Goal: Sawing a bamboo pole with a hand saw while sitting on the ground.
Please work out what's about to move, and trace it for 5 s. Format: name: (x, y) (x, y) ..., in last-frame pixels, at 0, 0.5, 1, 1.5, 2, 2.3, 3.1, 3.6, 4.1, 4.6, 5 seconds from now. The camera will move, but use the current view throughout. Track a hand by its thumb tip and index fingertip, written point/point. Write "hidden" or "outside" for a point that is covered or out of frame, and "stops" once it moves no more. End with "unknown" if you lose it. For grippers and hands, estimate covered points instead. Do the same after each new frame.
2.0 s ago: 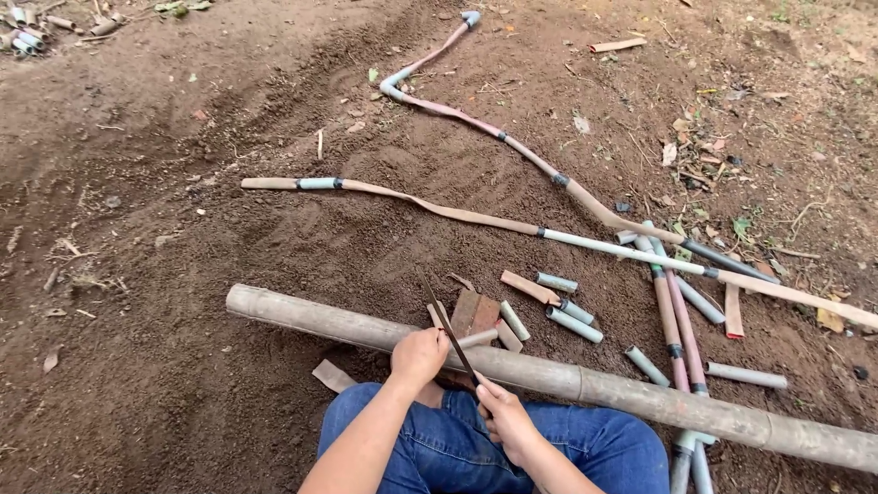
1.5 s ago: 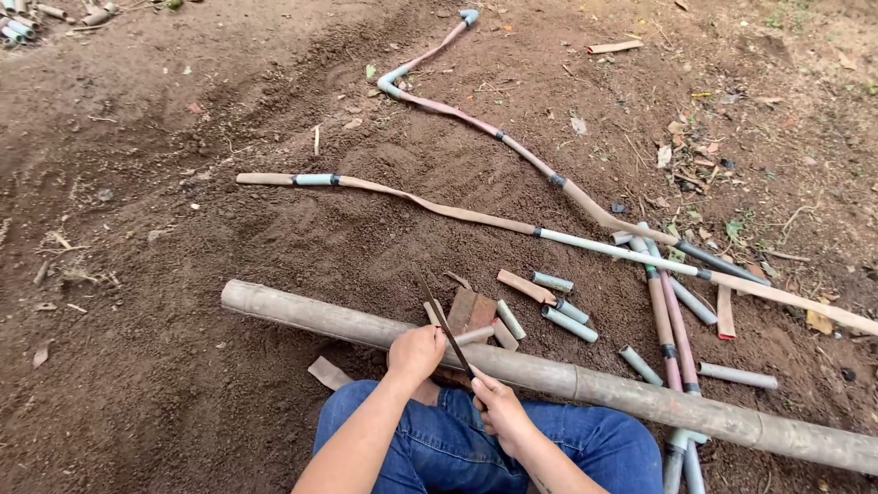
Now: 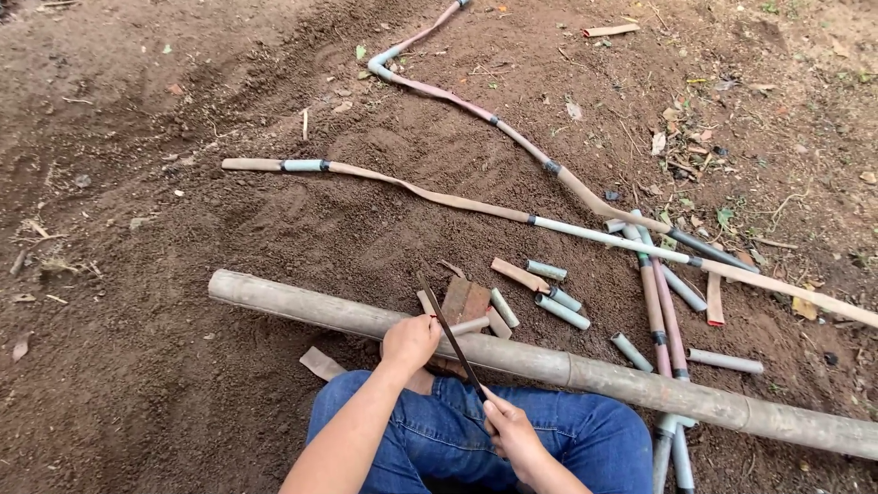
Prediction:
right hand: (488, 406)/(479, 389) (484, 399)/(477, 382) (479, 391)/(471, 375) (475, 381)/(467, 366) (473, 376)/(465, 364) (484, 400)/(477, 383) (470, 374)/(460, 362) (474, 384)/(465, 370) (479, 390)/(471, 375) (484, 400)/(477, 385) (479, 390)/(470, 375)

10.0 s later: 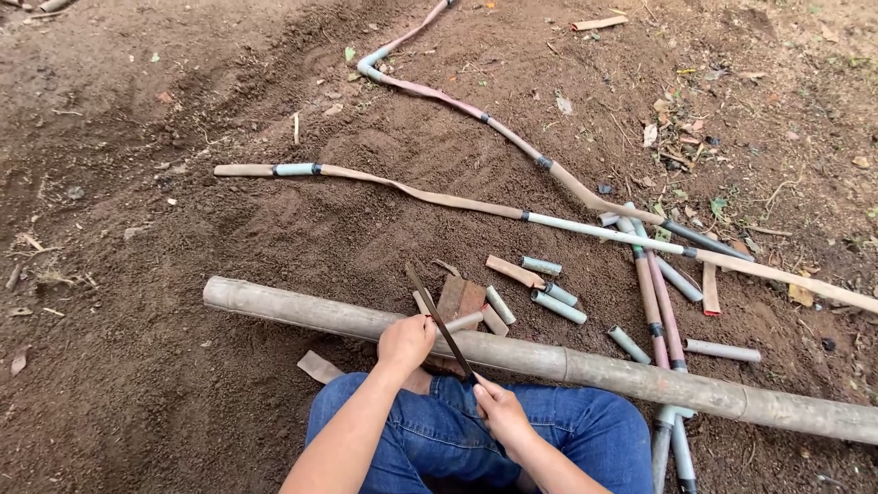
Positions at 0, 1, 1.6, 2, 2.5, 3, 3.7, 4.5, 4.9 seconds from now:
right hand: (477, 390)/(467, 375) (483, 398)/(475, 380) (483, 401)/(475, 383) (468, 373)/(460, 360) (472, 376)/(460, 363) (481, 389)/(472, 376) (471, 375)/(460, 362) (482, 393)/(473, 374) (471, 371)/(462, 358)

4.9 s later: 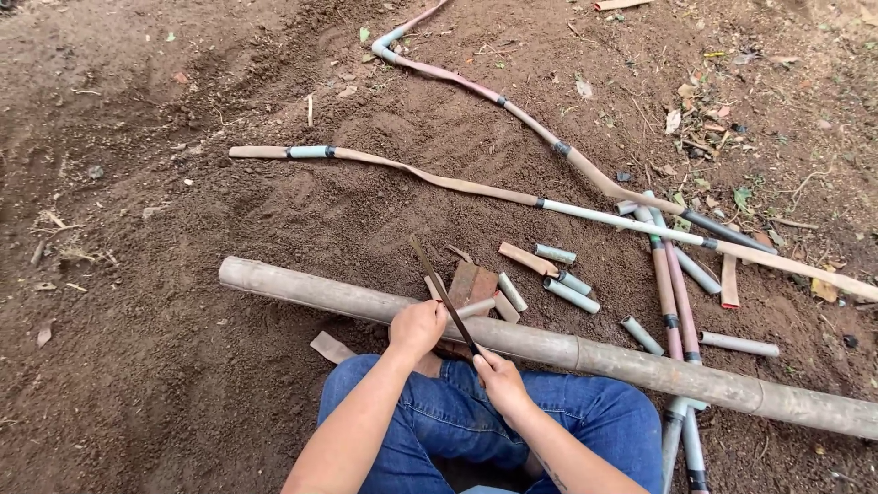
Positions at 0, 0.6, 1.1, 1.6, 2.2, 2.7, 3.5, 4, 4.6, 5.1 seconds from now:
dark hand saw blade: (451, 310) (453, 310) (456, 318) (458, 322) (459, 321) (462, 328) (455, 317) (460, 324) (460, 325) (457, 318)
right hand: (478, 360)/(469, 346) (478, 360)/(469, 348) (482, 376)/(472, 360) (486, 382)/(477, 366) (488, 382)/(478, 367) (491, 389)/(483, 373) (480, 374)/(466, 369) (486, 381)/(472, 380) (483, 381)/(472, 389) (482, 376)/(470, 373)

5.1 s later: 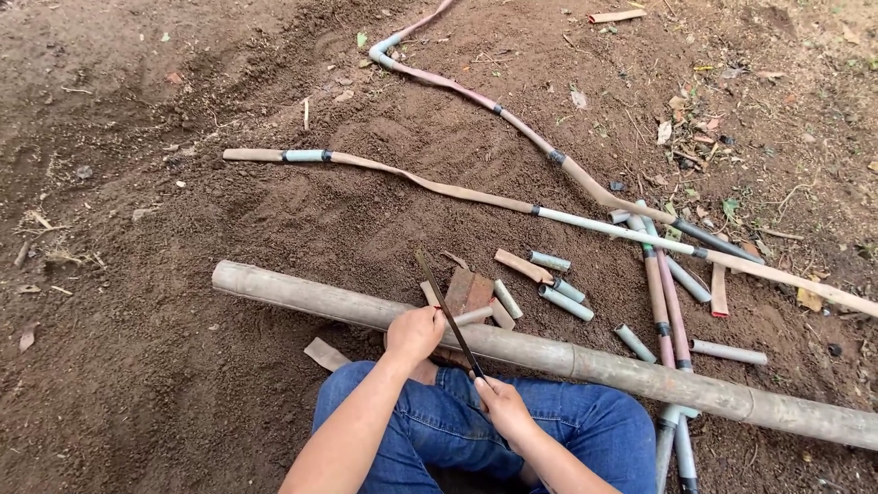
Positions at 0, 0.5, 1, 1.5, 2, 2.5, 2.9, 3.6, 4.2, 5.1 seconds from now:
right hand: (478, 382)/(466, 379) (474, 369)/(467, 351) (481, 374)/(471, 353) (475, 358)/(464, 342) (480, 368)/(469, 352) (475, 354)/(466, 340) (485, 376)/(474, 359) (477, 364)/(467, 349) (473, 355)/(462, 340) (485, 378)/(474, 362)

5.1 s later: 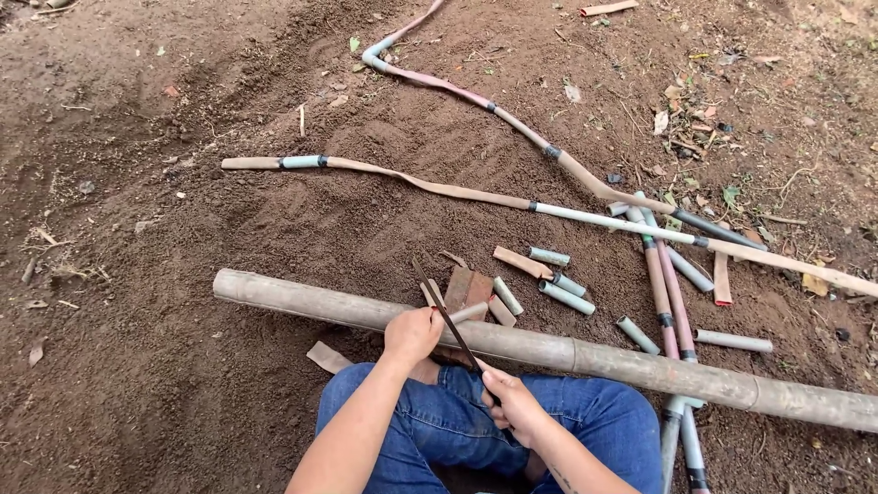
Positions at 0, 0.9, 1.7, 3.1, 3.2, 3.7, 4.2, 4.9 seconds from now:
left hand: (436, 314)/(430, 326) (436, 342)/(435, 338) (441, 333)/(430, 340) stops
right hand: (486, 375)/(476, 360) (491, 375)/(478, 358) (489, 371)/(476, 356) (476, 360)/(462, 348) (471, 353)/(459, 340) (473, 353)/(460, 341) (484, 371)/(472, 357) (480, 363)/(465, 354)

